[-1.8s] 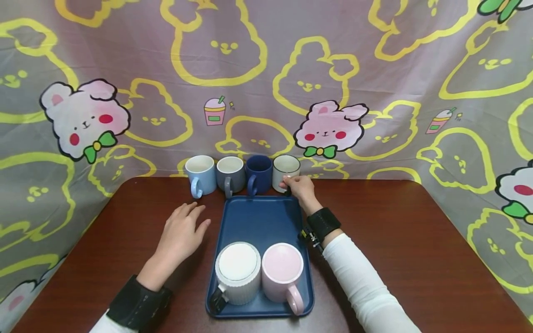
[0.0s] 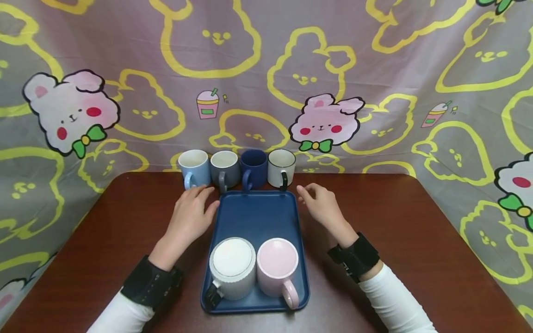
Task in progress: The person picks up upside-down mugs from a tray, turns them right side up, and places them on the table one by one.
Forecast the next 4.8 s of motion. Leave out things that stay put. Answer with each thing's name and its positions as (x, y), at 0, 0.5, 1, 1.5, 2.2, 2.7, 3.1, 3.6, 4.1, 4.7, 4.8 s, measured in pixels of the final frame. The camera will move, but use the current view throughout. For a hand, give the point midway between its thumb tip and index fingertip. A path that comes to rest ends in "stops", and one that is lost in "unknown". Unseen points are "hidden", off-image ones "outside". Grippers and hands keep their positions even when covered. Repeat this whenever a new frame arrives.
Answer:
pink mug: (277, 267) (277, 267) (277, 267) (277, 267) (277, 266) (277, 264) (277, 262) (279, 253) (281, 236) (286, 213) (286, 209)
left hand: (206, 194) (211, 191) (211, 189) (216, 188) (217, 189) (216, 189) (216, 189) (216, 187) (221, 181) (226, 173) (227, 172)
right hand: (286, 189) (282, 211) (285, 246) (284, 283) (279, 285) (278, 283) (280, 280) (283, 263) (288, 242) (291, 223) (291, 220)

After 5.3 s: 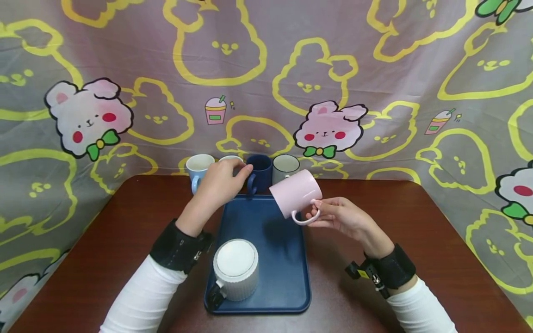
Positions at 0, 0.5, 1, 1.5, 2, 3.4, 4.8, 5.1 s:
pink mug: (296, 193) (300, 182) (302, 173) (305, 164) (303, 156) (303, 146) (303, 140) (302, 140)
left hand: (240, 167) (254, 166) (267, 168) (276, 174) (279, 176) (279, 161) (285, 154) (284, 153)
right hand: (298, 207) (300, 196) (299, 186) (302, 178) (299, 172) (293, 169) (298, 163) (299, 164)

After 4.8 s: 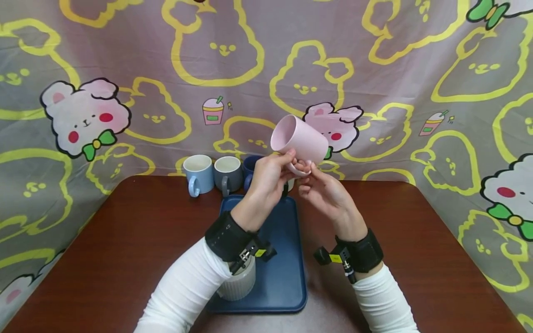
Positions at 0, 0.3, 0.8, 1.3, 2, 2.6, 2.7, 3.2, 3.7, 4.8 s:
pink mug: (300, 141) (299, 140) (302, 140) (308, 140) (312, 145) (315, 156) (315, 158) (316, 164) (314, 169) (310, 172)
left hand: (282, 154) (281, 153) (287, 153) (296, 153) (301, 156) (306, 164) (306, 165) (306, 171) (303, 176) (293, 180)
right hand: (295, 164) (296, 164) (291, 166) (303, 170) (303, 182) (314, 193) (316, 194) (322, 196) (328, 199) (345, 204)

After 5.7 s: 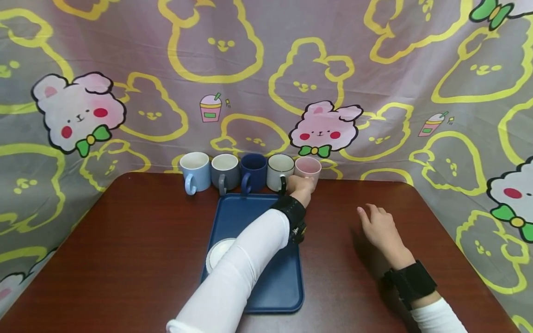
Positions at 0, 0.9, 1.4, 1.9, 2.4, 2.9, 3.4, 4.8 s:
left hand: (293, 179) (293, 177) (285, 165) (254, 158) (228, 179) (213, 197) (205, 215) (199, 281)
right hand: (348, 205) (336, 205) (326, 205) (318, 205) (308, 207) (297, 209) (283, 216) (279, 238)

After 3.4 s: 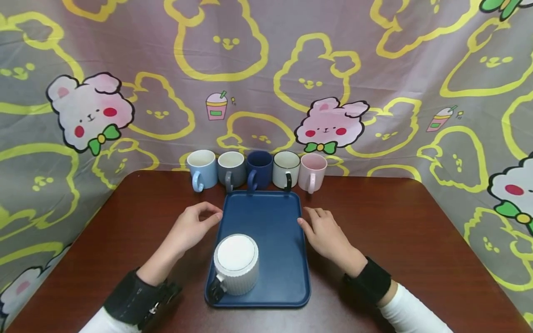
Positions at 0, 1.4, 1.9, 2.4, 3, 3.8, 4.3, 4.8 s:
white ribbed mug with black handle: (236, 265) (236, 265) (236, 267) (238, 264) (240, 242) (250, 216) (259, 198) (266, 187)
left hand: (212, 211) (207, 276) (214, 285) (214, 280) (218, 258) (227, 232) (238, 216) (247, 205)
right hand: (289, 212) (286, 235) (285, 235) (285, 235) (286, 235) (282, 228) (275, 221) (268, 217)

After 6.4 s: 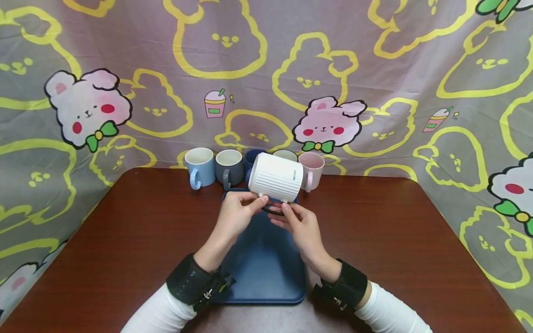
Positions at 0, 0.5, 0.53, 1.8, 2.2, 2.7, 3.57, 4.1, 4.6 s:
white ribbed mug with black handle: (276, 178) (277, 178) (277, 177) (306, 161) (324, 157) (346, 156) (349, 161) (343, 168) (340, 170)
left hand: (257, 198) (257, 197) (257, 197) (249, 200) (244, 204) (235, 207) (220, 227) (215, 240) (214, 255)
right hand: (267, 202) (270, 201) (270, 201) (302, 182) (319, 175) (335, 171) (337, 173) (329, 176) (325, 177)

